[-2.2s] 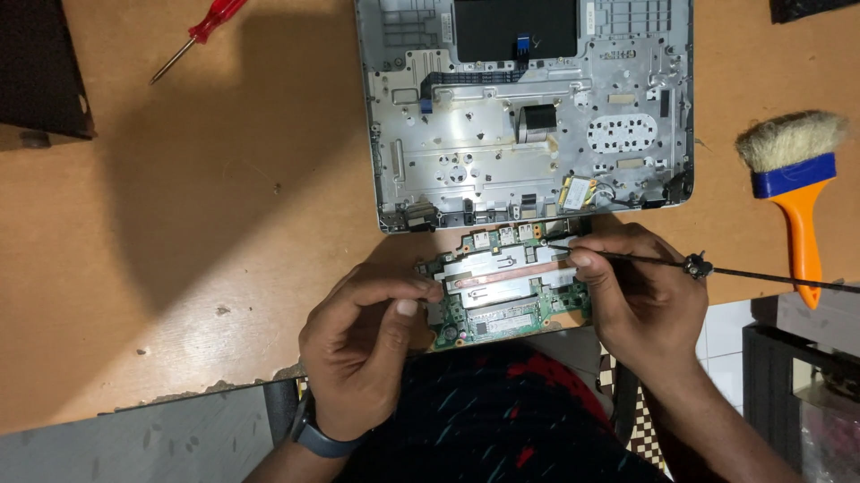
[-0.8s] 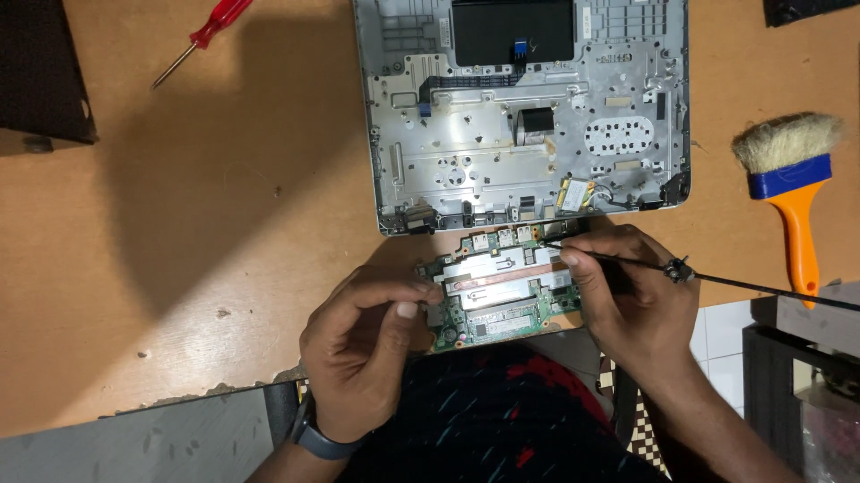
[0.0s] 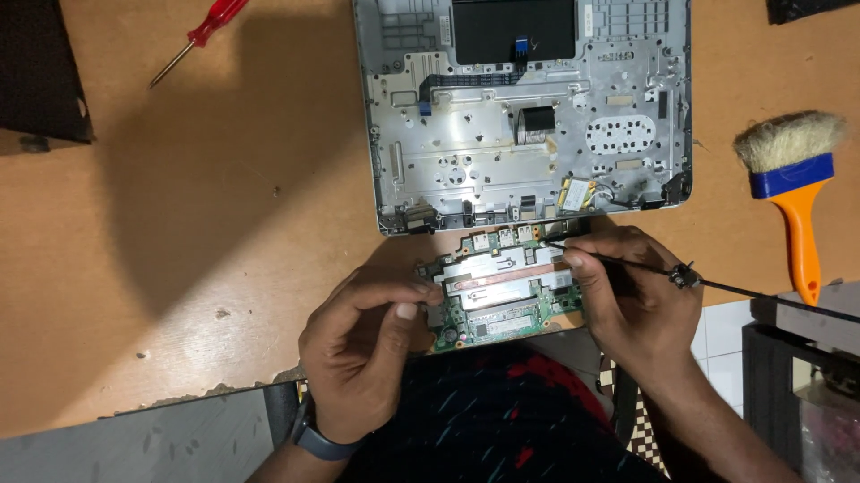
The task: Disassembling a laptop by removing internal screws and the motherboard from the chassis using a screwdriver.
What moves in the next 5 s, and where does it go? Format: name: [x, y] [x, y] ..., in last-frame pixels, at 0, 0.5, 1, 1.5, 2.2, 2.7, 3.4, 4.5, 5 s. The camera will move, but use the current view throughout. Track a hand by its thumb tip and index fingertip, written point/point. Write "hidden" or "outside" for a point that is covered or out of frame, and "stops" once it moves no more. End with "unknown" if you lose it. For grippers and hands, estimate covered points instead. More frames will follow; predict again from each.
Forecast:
long red-handled screwdriver: [742, 291] [743, 293] [772, 337] [782, 340] [717, 406] [766, 352] [772, 315] [694, 304] [683, 318]
left hand: [406, 300]/[422, 298] [408, 300]/[423, 296] [544, 329]/[540, 278] [560, 314]/[561, 297] [547, 326]/[549, 311] [573, 334]/[565, 301] [475, 325]/[476, 306] [472, 324]/[469, 306] [473, 318]/[469, 306]
right hand: [575, 254]/[576, 250] [578, 253]/[576, 256] [594, 293]/[596, 285] [596, 311]/[598, 300] [568, 328]/[565, 328] [586, 327]/[592, 311] [611, 285]/[619, 275] [529, 277]/[532, 266] [507, 279]/[525, 268]

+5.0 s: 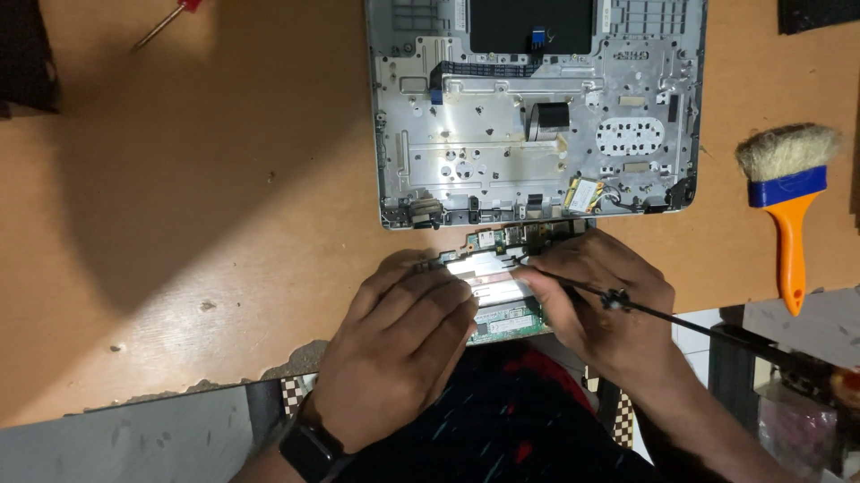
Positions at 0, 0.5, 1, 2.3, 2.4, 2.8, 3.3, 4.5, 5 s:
long red-handled screwdriver: [692, 326] [688, 343] [696, 278] [633, 221] [623, 220] [634, 227] [771, 215] hidden [748, 190]
green laptop motherboard: [494, 286] hidden hidden [533, 353] [533, 353] [533, 353] [533, 353] [576, 279] [524, 283]
left hand: [478, 319]/[474, 307] [648, 390]/[662, 317] [620, 343]/[706, 349] [690, 383]/[697, 319] [685, 360]/[699, 332] [693, 362]/[631, 363] [490, 394]/[512, 337] [526, 316]/[511, 281] [476, 330]/[469, 289]
right hand: [513, 279]/[532, 268] [549, 311]/[561, 309] [584, 286]/[608, 303] [535, 261]/[557, 269] [531, 255]/[569, 270] [536, 268]/[542, 273] [590, 263]/[592, 263] [667, 191]/[669, 188] [681, 216]/[682, 239]

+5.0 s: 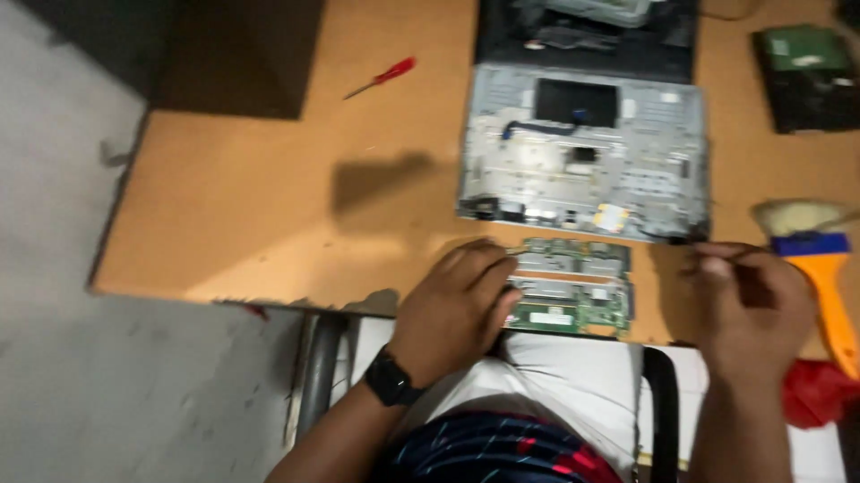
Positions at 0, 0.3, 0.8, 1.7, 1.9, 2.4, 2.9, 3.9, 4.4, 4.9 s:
long red-handled screwdriver: [766, 232] [847, 219] [811, 236] [849, 230] [827, 238] [828, 230] [840, 264] [809, 477] [800, 463] [786, 447]
left hand: [519, 295]/[517, 262] [528, 302]/[519, 261] [483, 272]/[488, 251] [378, 174]/[390, 175] [354, 170]/[374, 158] [367, 182]/[385, 184] [410, 188]/[412, 188] [565, 371]/[563, 367] [566, 363]/[567, 358] [577, 392]/[580, 394]
right hand: [712, 258]/[713, 276] [700, 259]/[697, 256] [693, 260]/[692, 267] [699, 260]/[698, 255] [699, 260]/[697, 255] [696, 259]/[695, 262] [717, 268]/[716, 282] [621, 399]/[608, 387] [619, 390]/[607, 378] [608, 402]/[605, 395]

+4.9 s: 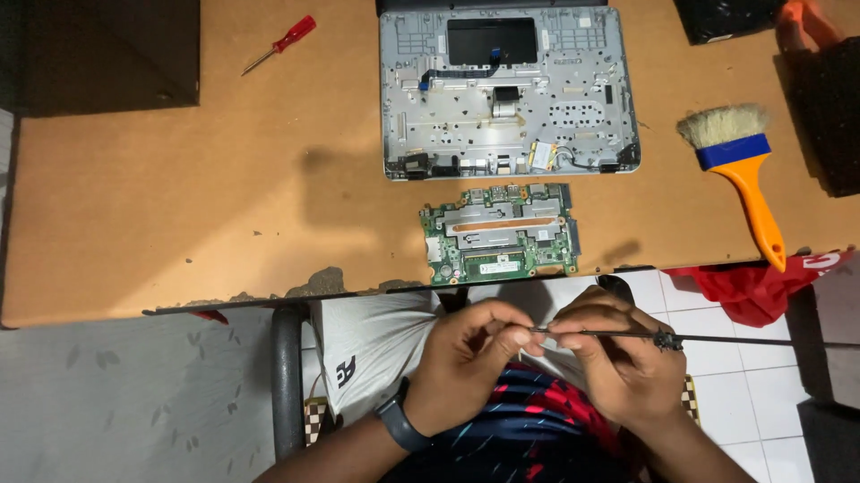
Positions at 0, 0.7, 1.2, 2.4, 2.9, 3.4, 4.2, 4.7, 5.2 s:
long red-handled screwdriver: [719, 339] [706, 236] [691, 191] [586, 155] [552, 155] [537, 166] [593, 196] [596, 157] [588, 162]
left hand: [528, 330]/[534, 331] [529, 266]/[534, 247] [424, 218]/[447, 199] [431, 218]/[449, 203] [449, 227]/[460, 217] [466, 229]/[466, 230] stops
right hand: [558, 333]/[555, 327] [557, 252]/[556, 255] [557, 226]/[549, 223] [473, 222]/[468, 224] [460, 226]/[464, 226] [459, 226]/[475, 224] [467, 230]/[472, 229] [474, 220]/[472, 223] [471, 225]/[468, 220]

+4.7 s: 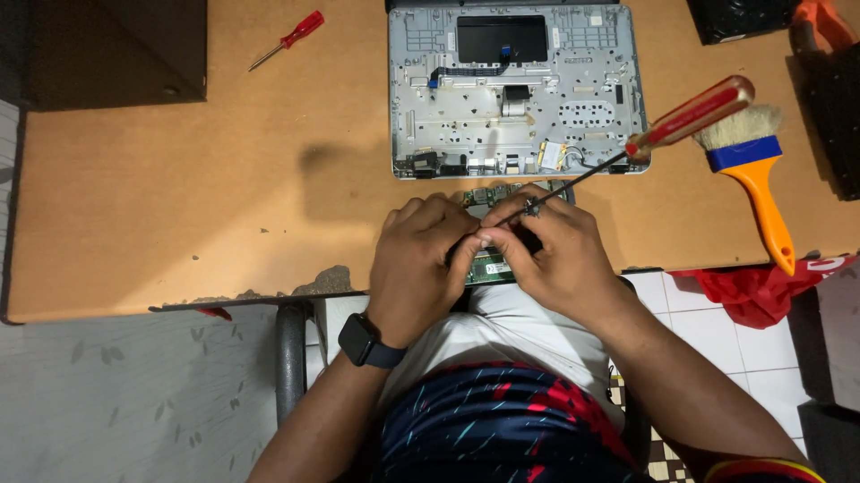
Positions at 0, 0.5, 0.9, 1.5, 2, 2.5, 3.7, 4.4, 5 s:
long red-handled screwdriver: [611, 161] [603, 166] [604, 190] [602, 192] [576, 200] [547, 190] [578, 180] [592, 175] [604, 193]

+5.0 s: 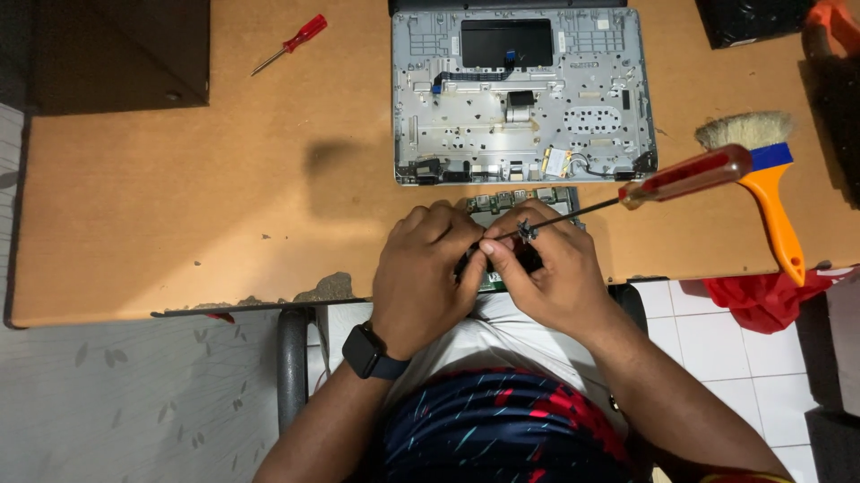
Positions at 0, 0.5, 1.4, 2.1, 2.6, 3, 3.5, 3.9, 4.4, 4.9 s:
long red-handled screwdriver: [609, 203] [640, 215] [639, 218] [666, 183] [655, 198] [577, 200] [719, 211] [738, 204] [778, 231] [742, 371]
left hand: [487, 247]/[486, 239] [485, 247]/[484, 241] [488, 240]/[485, 248] [456, 242]/[483, 228] [449, 236]/[470, 225] [454, 238]/[470, 226] [333, 183]/[323, 187] [296, 163]/[319, 158] [356, 180]/[358, 193] [541, 310]/[546, 306]
right hand: [484, 236]/[486, 236] [486, 236]/[488, 236] [495, 240]/[491, 236] [520, 228]/[507, 232] [508, 231]/[498, 236] [486, 242]/[496, 246] [591, 220]/[593, 218] [609, 207]/[606, 207] [652, 221]/[650, 219] [605, 330]/[604, 322]

